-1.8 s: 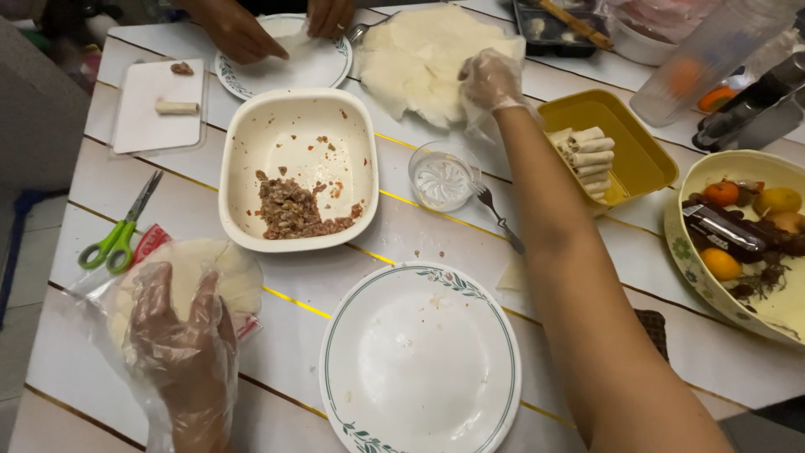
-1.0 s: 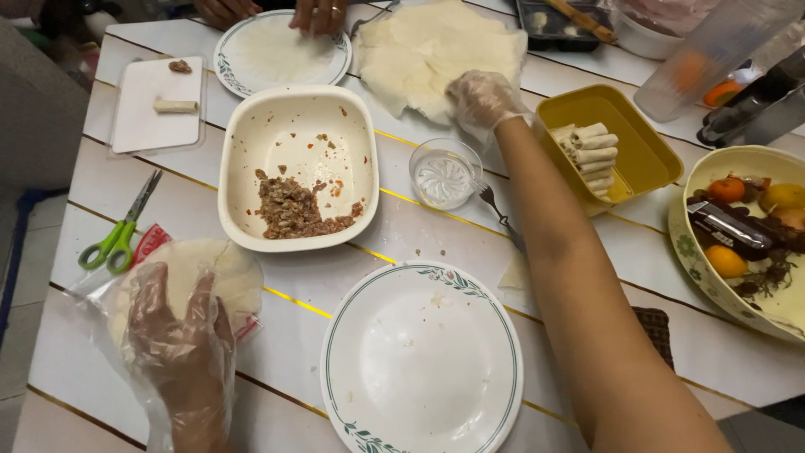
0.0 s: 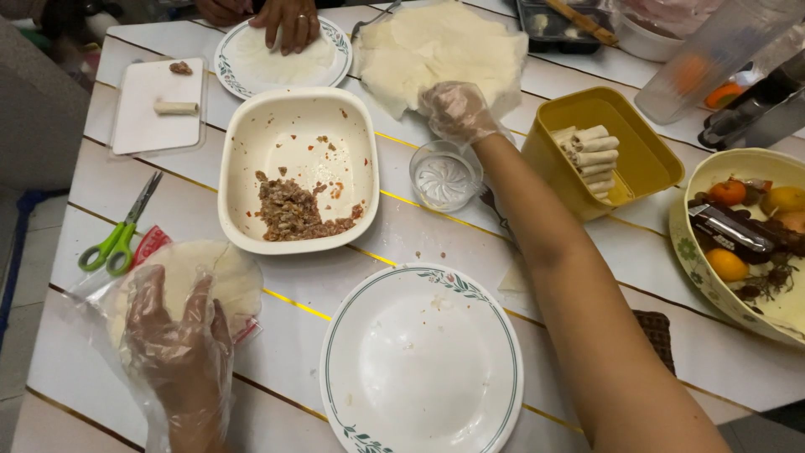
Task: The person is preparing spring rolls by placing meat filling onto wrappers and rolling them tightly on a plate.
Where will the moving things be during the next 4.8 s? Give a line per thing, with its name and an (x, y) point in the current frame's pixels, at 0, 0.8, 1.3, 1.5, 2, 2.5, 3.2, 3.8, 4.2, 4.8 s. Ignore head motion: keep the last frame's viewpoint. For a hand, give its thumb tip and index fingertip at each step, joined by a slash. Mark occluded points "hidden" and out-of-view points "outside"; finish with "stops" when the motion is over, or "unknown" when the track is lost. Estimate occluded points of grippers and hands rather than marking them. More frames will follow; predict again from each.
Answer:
thin spring roll wrapper: (438, 69) (437, 71) (469, 89) (477, 108) (419, 232) (413, 379) (408, 320) (410, 353) (398, 357) (398, 357)
left hand: (208, 297)/(207, 280) (207, 298)/(207, 280) (206, 299)/(207, 284) (221, 300)/(222, 284) (362, 307)/(324, 251) (449, 361)/(436, 326) (376, 361)/(363, 349) (364, 387)/(369, 356) (242, 314)/(230, 287) (231, 315)/(227, 297)
right hand: (437, 93)/(442, 92) (487, 100)/(456, 79) (480, 16)/(475, 20) (465, 40)/(455, 42) (445, 156)/(424, 151) (429, 353)/(377, 287) (461, 319)/(475, 304) (465, 362)/(446, 339) (310, 210)/(296, 197) (299, 209)/(285, 194)

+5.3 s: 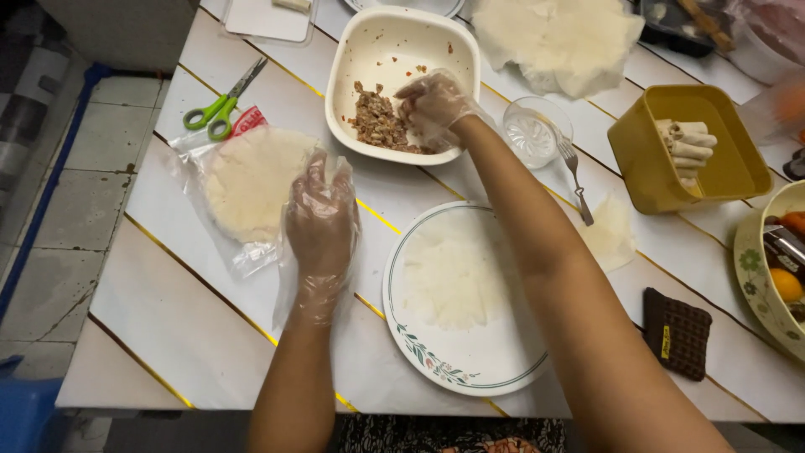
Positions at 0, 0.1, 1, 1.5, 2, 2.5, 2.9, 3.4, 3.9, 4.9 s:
left hand: (340, 176)/(342, 161) (338, 177)/(342, 162) (336, 178)/(340, 164) (333, 180)/(338, 166) (335, 177)/(336, 166) (330, 178)/(333, 165) (328, 178)/(332, 166) (326, 178)/(331, 163) (327, 176)/(332, 163) (337, 169)/(314, 151)
right hand: (415, 101)/(396, 99) (420, 101)/(402, 96) (409, 96)/(403, 90) (429, 109)/(411, 114) (423, 103)/(406, 103) (427, 123)/(414, 112) (417, 106)/(404, 114) (402, 106)/(410, 114) (412, 97)/(405, 100) (406, 102)/(409, 102)

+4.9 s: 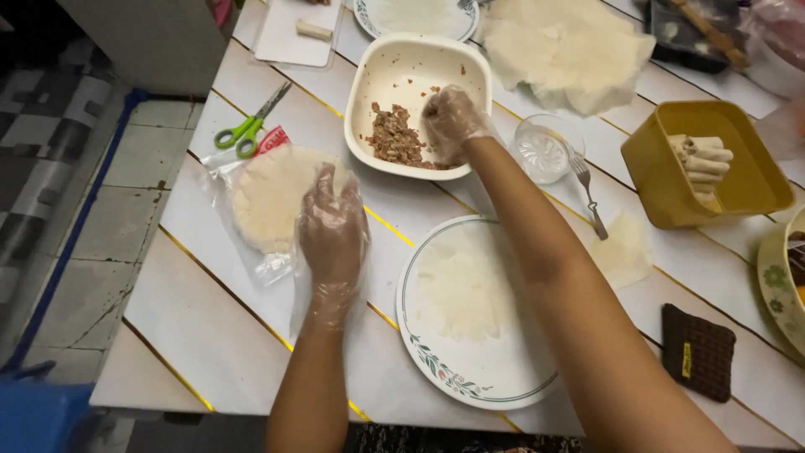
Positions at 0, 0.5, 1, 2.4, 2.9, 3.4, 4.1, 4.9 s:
small portion of meat filling: hidden (432, 125) hidden (432, 119) (463, 202) (499, 297) (486, 289) (489, 296)
left hand: (355, 181)/(334, 165) (345, 188)/(344, 175) (348, 188)/(344, 175) (347, 188)/(328, 168) (350, 190)/(332, 173) (454, 272)/(440, 258) (487, 294)/(480, 292) (490, 303)/(490, 295)
right hand: (421, 120)/(423, 120) (449, 114)/(431, 108) (440, 153)/(442, 127) (444, 117)/(438, 118) (483, 95)/(479, 102) (495, 310)/(493, 294) (486, 311)/(486, 297) (501, 305)/(502, 298)

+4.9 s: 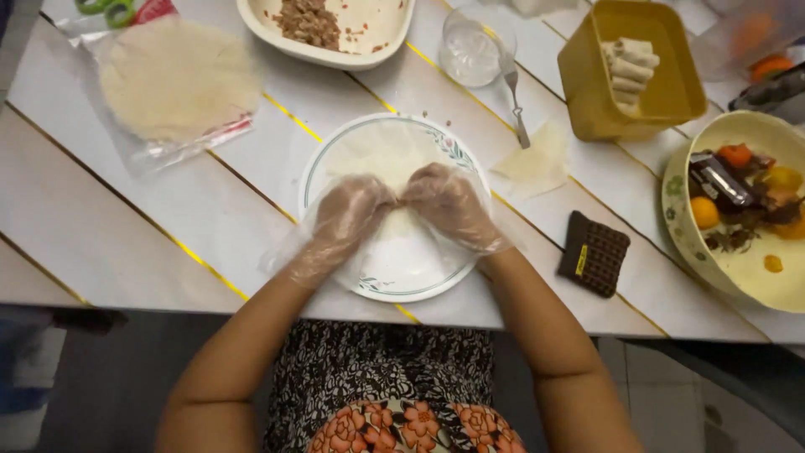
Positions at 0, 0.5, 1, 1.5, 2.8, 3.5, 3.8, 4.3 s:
left hand: (393, 205)/(394, 197) (391, 207)/(394, 195) (397, 199)/(386, 186) (319, 117)/(326, 76) (298, 91)/(310, 79) (305, 93)/(309, 80) (288, 85)/(299, 69) (270, 88)/(291, 65)
right hand: (401, 204)/(400, 196) (397, 207)/(390, 183) (416, 187)/(412, 173) outside outside outside outside outside

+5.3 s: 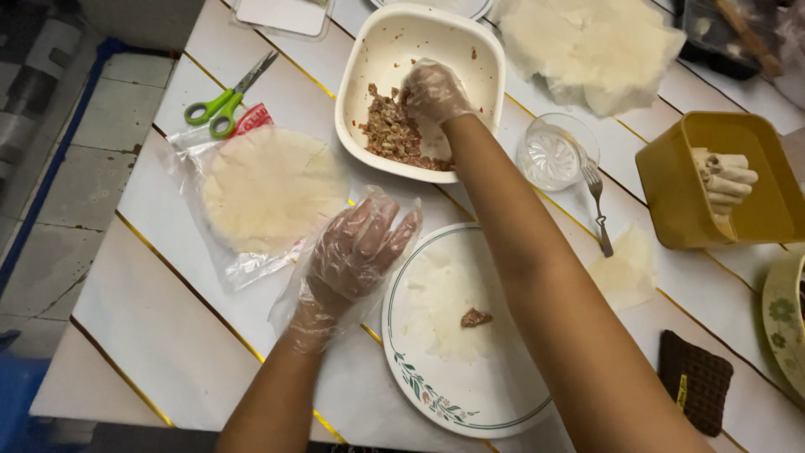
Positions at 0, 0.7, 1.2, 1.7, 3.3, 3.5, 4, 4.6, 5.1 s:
left hand: (390, 224)/(415, 214) (383, 227)/(407, 209) (374, 228)/(398, 203) (375, 226)/(400, 202) (368, 226)/(394, 205) (393, 239)/(412, 230) (477, 305)/(466, 296) (457, 295)/(458, 289) (476, 324)/(474, 312)
right hand: (400, 92)/(406, 101) (446, 94)/(430, 94) (412, 112)/(406, 121) (426, 108)/(416, 102) unknown

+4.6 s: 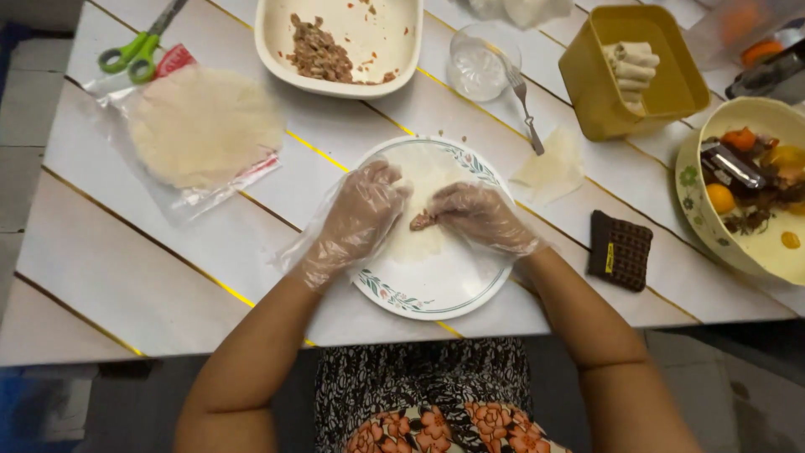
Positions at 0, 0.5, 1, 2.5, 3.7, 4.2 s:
left hand: (404, 205)/(405, 201) (421, 224)/(419, 213) (431, 226)/(422, 217) (390, 176)/(372, 176) (421, 222)/(414, 218) (429, 232)/(419, 223)
right hand: (434, 212)/(429, 200) (435, 216)/(432, 208) (433, 221)/(435, 215) (400, 127)/(392, 116) (432, 221)/(424, 209) (437, 221)/(425, 199)

